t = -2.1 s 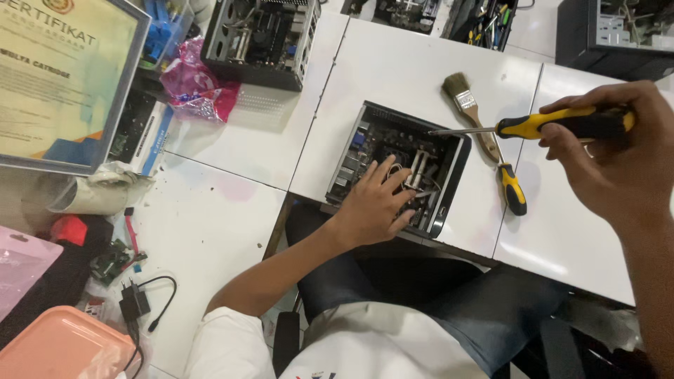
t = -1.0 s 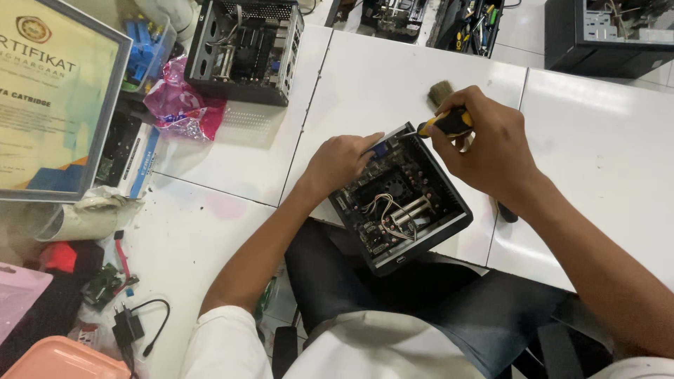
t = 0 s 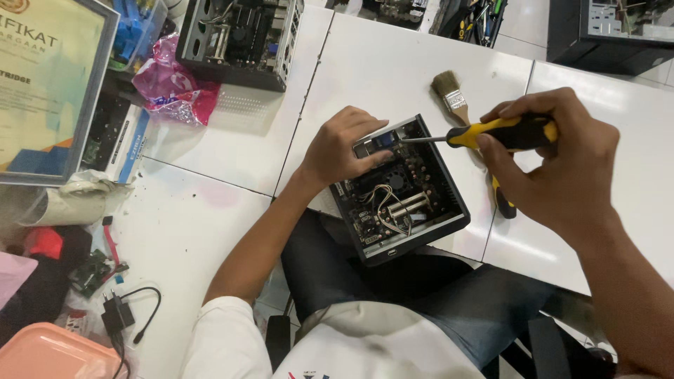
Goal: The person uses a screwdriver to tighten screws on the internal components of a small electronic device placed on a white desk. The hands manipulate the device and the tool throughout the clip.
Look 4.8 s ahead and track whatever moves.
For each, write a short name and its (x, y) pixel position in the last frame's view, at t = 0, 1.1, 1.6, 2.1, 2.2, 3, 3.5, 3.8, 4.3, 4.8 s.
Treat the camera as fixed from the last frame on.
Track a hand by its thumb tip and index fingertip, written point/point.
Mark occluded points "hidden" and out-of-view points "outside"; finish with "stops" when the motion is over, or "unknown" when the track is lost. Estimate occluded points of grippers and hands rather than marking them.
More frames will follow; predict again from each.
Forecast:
yellow and black screwdriver: (487, 134) (505, 145) (507, 148) (498, 149) (500, 150) (486, 149) (461, 129) (454, 127) (450, 127) (445, 127)
left hand: (391, 153)/(387, 125) (396, 165)/(394, 152) (394, 168)/(393, 154) (393, 167)/(392, 159) (394, 168)/(392, 160) (393, 172)/(392, 128) (401, 188)/(398, 176) stops
right hand: (482, 137)/(512, 114) (507, 143)/(549, 122) (520, 141)/(559, 125) (506, 144)/(548, 132) (511, 145)/(546, 135) (491, 150)/(530, 136) (450, 130)/(474, 112) (440, 128)/(461, 111) (439, 130)/(460, 111) (434, 131)/(452, 112)

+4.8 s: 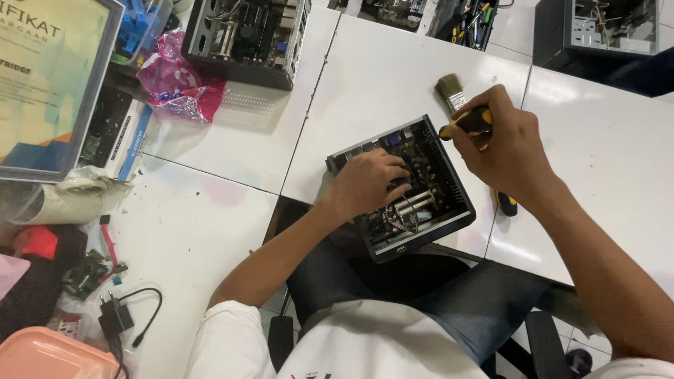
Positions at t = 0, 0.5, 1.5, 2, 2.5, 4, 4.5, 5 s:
yellow and black screwdriver: (460, 126) (458, 112) (437, 104) (448, 113) (449, 115) (437, 123) (436, 120) (443, 118)
right hand: (449, 131)/(467, 112) (457, 107)/(478, 92) (442, 111)/(431, 83) (460, 91)/(464, 88) (450, 96)/(453, 89) (436, 91)/(453, 93) (449, 127)/(435, 113) (443, 89)/(469, 92)

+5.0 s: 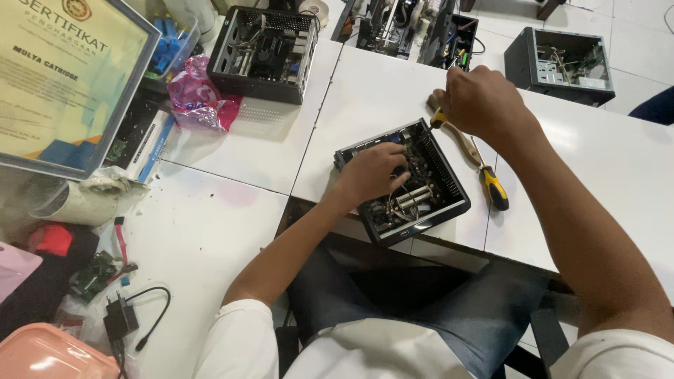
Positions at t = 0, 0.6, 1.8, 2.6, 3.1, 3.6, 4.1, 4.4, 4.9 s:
yellow and black screwdriver: (439, 117) (438, 117) (430, 114) (451, 120) (460, 133) (459, 138) (462, 142) (458, 142) (453, 125)
left hand: (409, 175)/(403, 165) (408, 169)/(402, 161) (404, 157)/(400, 153) (318, 127)/(315, 125) (313, 132)/(314, 128) (314, 135)/(313, 133) (312, 138)/(311, 135) (320, 133)/(318, 129) (350, 115)/(350, 104)
right hand: (437, 91)/(459, 95) (437, 93)/(452, 104) (423, 86)/(438, 102) (450, 112)/(451, 108) (467, 125)/(466, 126) (465, 132)/(467, 127) (464, 149)/(470, 138) (462, 149)/(466, 140) (464, 131)/(468, 118)

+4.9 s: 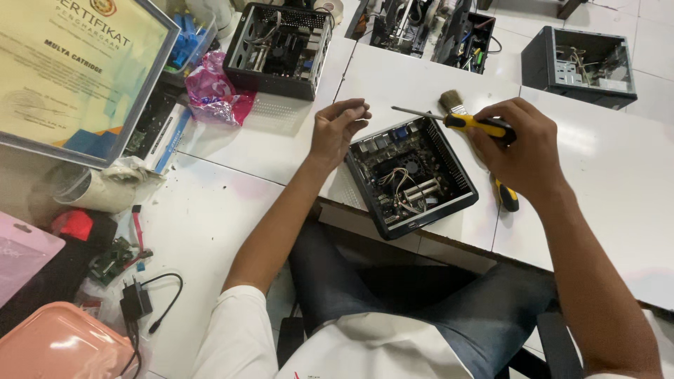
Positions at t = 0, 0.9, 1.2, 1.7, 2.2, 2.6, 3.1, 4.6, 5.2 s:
yellow and black screwdriver: (463, 122) (441, 143) (442, 142) (443, 146) (429, 153) (422, 150) (427, 149) (462, 119) (427, 115)
left hand: (361, 110)/(361, 99) (366, 109)/(364, 96) (367, 108)/(365, 95) (365, 109)/(371, 101) (366, 107)/(373, 102) (358, 103)/(363, 96) (367, 109)/(371, 104) (398, 218)/(412, 218) (404, 216)/(408, 212)
right hand: (474, 128)/(479, 116) (456, 150)/(463, 146) (454, 151)/(461, 147) (454, 154)/(466, 151) (441, 163)/(452, 163) (436, 167)/(446, 153) (456, 160)/(450, 153) (466, 111)/(483, 108) (431, 111)/(446, 101)

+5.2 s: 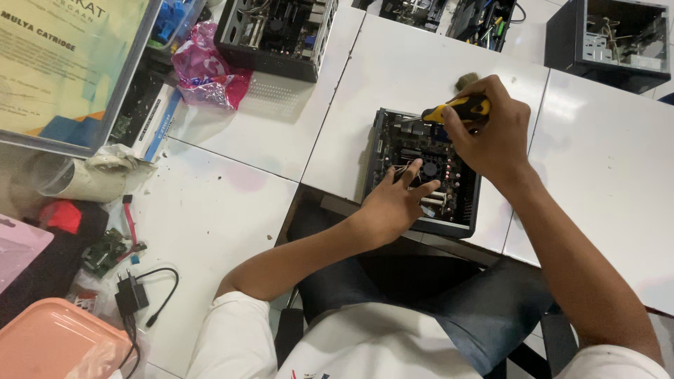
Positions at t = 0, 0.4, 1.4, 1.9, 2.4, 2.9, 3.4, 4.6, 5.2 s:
yellow and black screwdriver: (444, 112) (434, 111) (403, 92) (402, 91) (410, 86) (404, 97) (398, 93) (401, 90) (384, 95)
left hand: (411, 217)/(415, 212) (410, 217)/(414, 212) (398, 221)/(398, 226) (409, 210)/(398, 219) (408, 212)/(408, 215) (408, 209)/(403, 216) (407, 211)/(402, 217) (403, 217)/(404, 217) (404, 219)/(411, 215)
right hand: (449, 107)/(467, 96) (435, 107)/(450, 96) (400, 61)/(413, 68) (399, 76)/(414, 69) (426, 95)/(411, 62) (396, 73)/(418, 75) (401, 75)/(397, 63) (410, 87)/(402, 71) (393, 98)/(371, 76)

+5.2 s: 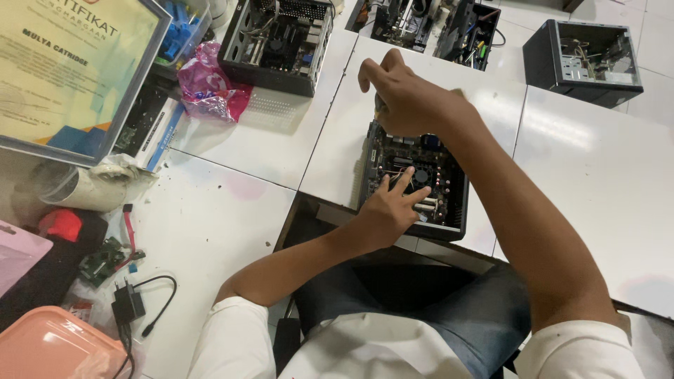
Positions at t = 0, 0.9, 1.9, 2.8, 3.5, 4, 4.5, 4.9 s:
yellow and black screwdriver: (379, 106) (395, 108) (392, 106) (397, 102) (397, 108) (396, 115) (385, 90) (387, 92)
left hand: (399, 225)/(406, 221) (405, 221)/(402, 221) (398, 223)/(401, 222) (398, 224)/(406, 220) (398, 227)/(407, 219) (417, 121)/(394, 98) (393, 107)/(381, 120) (397, 104)/(381, 110)
right hand: (387, 109)/(366, 89) (389, 89)/(406, 84) (392, 96)/(395, 88) (407, 117)/(394, 82) (395, 94)/(402, 85) (397, 76)/(407, 81) (387, 91)/(399, 92) (377, 97)/(376, 63)

